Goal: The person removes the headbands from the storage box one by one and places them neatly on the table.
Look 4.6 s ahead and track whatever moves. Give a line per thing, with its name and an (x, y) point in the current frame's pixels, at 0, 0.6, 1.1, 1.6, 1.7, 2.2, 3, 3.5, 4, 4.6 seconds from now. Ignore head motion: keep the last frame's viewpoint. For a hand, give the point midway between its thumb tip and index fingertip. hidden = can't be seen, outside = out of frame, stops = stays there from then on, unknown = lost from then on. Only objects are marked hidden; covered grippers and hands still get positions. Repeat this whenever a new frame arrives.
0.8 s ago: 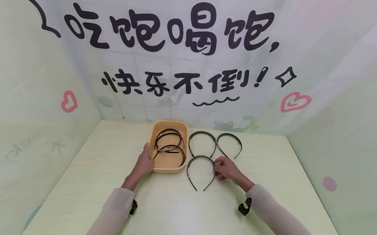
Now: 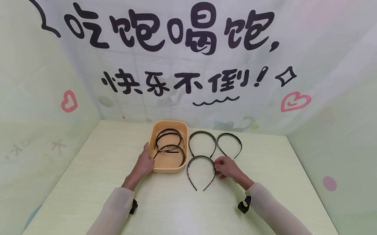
right hand: (210, 165) (209, 160) (202, 151) (188, 140) (184, 139) (168, 143) (159, 150) (159, 152) (157, 159) (163, 139)

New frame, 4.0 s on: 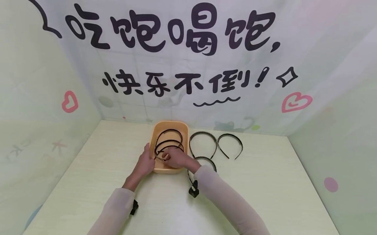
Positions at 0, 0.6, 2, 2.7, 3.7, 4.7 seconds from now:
black toothed headband: (168, 149) (170, 141) (176, 145) (189, 141) (228, 141) (249, 143)
right hand: (157, 159) (164, 139) (179, 136) (195, 134) (234, 140) (254, 145)

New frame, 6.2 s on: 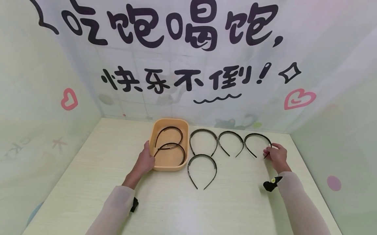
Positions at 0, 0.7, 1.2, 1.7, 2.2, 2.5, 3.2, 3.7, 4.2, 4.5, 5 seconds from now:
right hand: (264, 146) (264, 149) (265, 149) (264, 146) (248, 138) (235, 136) (204, 137) (185, 139) (172, 143) (170, 144) (167, 144)

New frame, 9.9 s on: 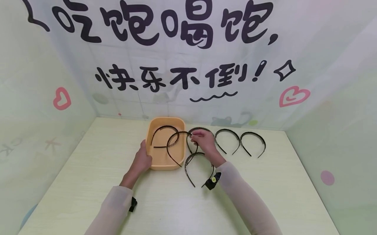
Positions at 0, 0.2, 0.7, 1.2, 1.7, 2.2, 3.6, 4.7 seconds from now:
black toothed headband: (182, 148) (185, 148) (197, 154) (208, 159) (220, 163) (228, 166) (233, 169) (231, 170)
right hand: (186, 135) (189, 135) (198, 141) (210, 146) (222, 151) (230, 153) (235, 157) (234, 157)

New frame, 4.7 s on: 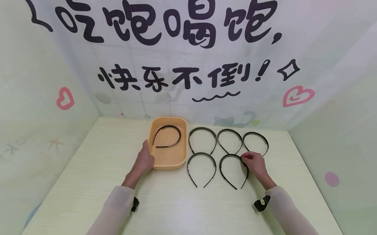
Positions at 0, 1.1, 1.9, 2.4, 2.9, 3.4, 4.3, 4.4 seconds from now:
right hand: (236, 157) (223, 144) (178, 136) (170, 135) (169, 137) (168, 137) (169, 134) (169, 134)

